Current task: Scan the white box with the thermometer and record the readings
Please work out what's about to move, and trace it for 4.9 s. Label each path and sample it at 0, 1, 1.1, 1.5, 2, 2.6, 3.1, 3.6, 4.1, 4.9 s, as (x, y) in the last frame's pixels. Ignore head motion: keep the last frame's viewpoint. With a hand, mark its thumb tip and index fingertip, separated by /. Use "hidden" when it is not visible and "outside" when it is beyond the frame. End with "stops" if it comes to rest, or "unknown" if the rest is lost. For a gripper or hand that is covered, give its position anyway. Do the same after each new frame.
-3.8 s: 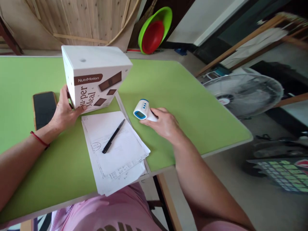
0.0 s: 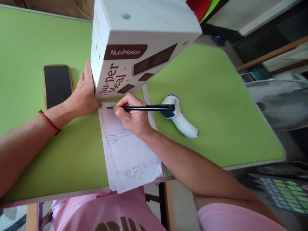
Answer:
white NutriMotion box: (138, 47) (138, 46) (138, 46) (138, 46) (137, 48) (130, 46) (124, 45) (143, 51) (142, 67) (143, 69)
white and blue infrared thermometer: (178, 117) (178, 117) (178, 117) (178, 117) (178, 117) (178, 117) (176, 113) hidden (182, 124) (180, 129)
black pen: (142, 108) (140, 109) (140, 109) (139, 110) (132, 130) (127, 129) stops
left hand: (103, 105)/(101, 65) (104, 104)/(102, 67) (105, 104)/(102, 67) (105, 106)/(102, 68) (104, 103)/(102, 67) (107, 92)/(100, 66) (112, 88)/(98, 68) (123, 82)/(105, 74) (129, 102)/(118, 89) (126, 112)/(122, 90)
right hand: (114, 106)/(120, 111) (112, 108)/(118, 111) (112, 108)/(118, 111) (111, 108)/(117, 112) (135, 108)/(129, 113) (150, 116)/(147, 107) (160, 119)/(175, 120) (183, 134)/(160, 116) (135, 137)/(140, 138) (132, 137)/(141, 145)

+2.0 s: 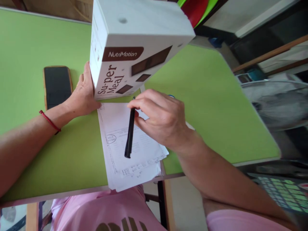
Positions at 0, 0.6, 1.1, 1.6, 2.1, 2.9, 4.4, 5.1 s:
white NutriMotion box: (135, 50) (128, 49) (122, 47) (140, 54) (139, 69) (140, 70) (129, 52) (136, 54)
white and blue infrared thermometer: (173, 99) (173, 99) (174, 113) hidden (188, 121) (183, 128) (168, 107) (168, 111)
black pen: (130, 130) (126, 129) (126, 129) (126, 129) (126, 129) (126, 129) (126, 129) (120, 130)
left hand: (103, 104)/(101, 68) (106, 93)/(99, 68) (111, 89)/(97, 70) (121, 83)/(104, 75) (127, 102)/(117, 90) (125, 112)/(121, 90) (112, 95)/(100, 61) (106, 105)/(101, 65)
right hand: (133, 109)/(127, 113) (148, 116)/(146, 107) (159, 119)/(172, 120) (178, 132)/(157, 116) (133, 136)/(138, 137) (130, 135)/(139, 144) (151, 114)/(164, 113) (129, 126)/(128, 131)

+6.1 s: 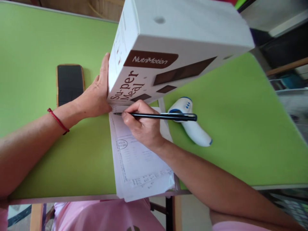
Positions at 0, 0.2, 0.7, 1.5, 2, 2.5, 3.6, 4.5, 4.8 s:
white NutriMotion box: (166, 51) (166, 51) (166, 51) (166, 51) (166, 51) (165, 50) (165, 50) (159, 51) (157, 51)
black pen: (157, 116) (155, 116) (157, 116) (157, 116) (158, 115) (164, 114) (162, 114) (157, 135) (164, 138)
left hand: (118, 110)/(119, 51) (117, 110)/(119, 51) (117, 109)/(118, 52) (120, 113)/(122, 60) (116, 112)/(123, 67) (116, 111)/(122, 60) (118, 111)/(120, 72) (119, 113)/(120, 70) (125, 106)/(117, 63)
right hand: (122, 111)/(126, 117) (122, 112)/(125, 118) (122, 112)/(127, 117) (122, 112)/(127, 116) (124, 111)/(129, 116) (126, 111)/(130, 115) (126, 111)/(130, 117) (134, 130)/(138, 121) (137, 133)/(142, 121)

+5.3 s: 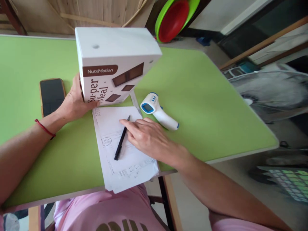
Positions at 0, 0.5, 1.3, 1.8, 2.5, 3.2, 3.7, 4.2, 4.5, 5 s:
white NutriMotion box: (114, 65) (109, 69) (123, 39) (113, 75) (116, 77) (115, 78) (114, 70) (106, 66) (110, 66) (119, 65)
white and blue infrared thermometer: (158, 112) (155, 108) (152, 119) (136, 123) (136, 124) (138, 123) (164, 107) (155, 104) (152, 107) (151, 111)
black pen: (122, 139) (119, 153) (119, 153) (119, 153) (119, 153) (119, 153) (119, 153) (119, 153) (119, 153) (120, 142)
left hand: (100, 105)/(89, 78) (101, 104)/(91, 79) (112, 95)/(95, 77) (111, 100)/(106, 92) (115, 105)/(108, 93) (112, 110)/(107, 95) (112, 103)/(104, 87) (101, 101)/(90, 79) (103, 100)/(90, 78) (99, 113)/(91, 80)
right hand: (134, 127)/(122, 125) (149, 113)/(156, 111) (128, 145)/(131, 136) (117, 136)/(118, 136) (116, 134)/(117, 138) (117, 136)/(121, 134) (134, 122)/(140, 123) (144, 112)/(152, 111) (140, 115)/(153, 112) (130, 125)/(125, 130)

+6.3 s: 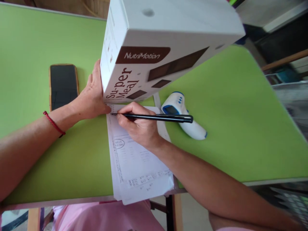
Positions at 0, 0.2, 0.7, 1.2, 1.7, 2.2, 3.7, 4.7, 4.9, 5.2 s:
white NutriMotion box: (160, 49) (160, 49) (159, 49) (159, 49) (159, 50) (158, 49) (158, 48) (150, 50) (139, 54) (136, 47)
white and blue infrared thermometer: (183, 116) (183, 116) (183, 116) (183, 116) (183, 116) (183, 116) (183, 116) (183, 116) (183, 116) (186, 110)
black pen: (154, 117) (152, 117) (154, 117) (154, 116) (157, 115) (155, 117) (157, 115) (137, 147) (137, 139) (137, 139)
left hand: (110, 112)/(110, 67) (112, 111)/(109, 67) (111, 111)/(111, 67) (109, 111)/(108, 68) (108, 112)/(109, 68) (111, 112)/(108, 65) (111, 114)/(109, 71) (112, 111)/(111, 70) (118, 98)/(109, 73) (120, 91)/(102, 69)
right hand: (118, 115)/(121, 119) (117, 115)/(120, 121) (119, 116)/(120, 121) (119, 115)/(121, 120) (120, 114)/(122, 118) (120, 115)/(123, 119) (121, 114)/(124, 118) (151, 127)/(146, 135) (160, 126)/(156, 124) (171, 121)/(178, 118)

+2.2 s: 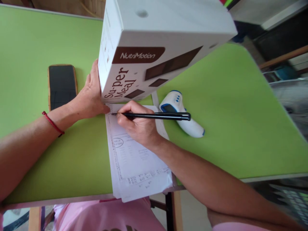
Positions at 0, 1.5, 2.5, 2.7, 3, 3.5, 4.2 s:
white NutriMotion box: (155, 49) (155, 48) (147, 49) (136, 53) (133, 47) (135, 58) (139, 62)
white and blue infrared thermometer: (180, 114) (180, 114) (180, 114) (180, 114) (183, 109) (255, 125) (188, 123)
black pen: (152, 116) (153, 114) (135, 145) (135, 137) stops
left hand: (109, 111)/(106, 65) (110, 114)/(108, 71) (111, 110)/(109, 70) (116, 98)/(107, 73) (118, 91)/(100, 69) (123, 87)/(104, 82) (128, 103)/(110, 80)
right hand: (118, 114)/(121, 119) (120, 113)/(122, 118) (150, 126)/(144, 134) (159, 125)/(155, 123) (169, 120)/(177, 117) (165, 130)/(157, 119) (138, 124)/(133, 123)

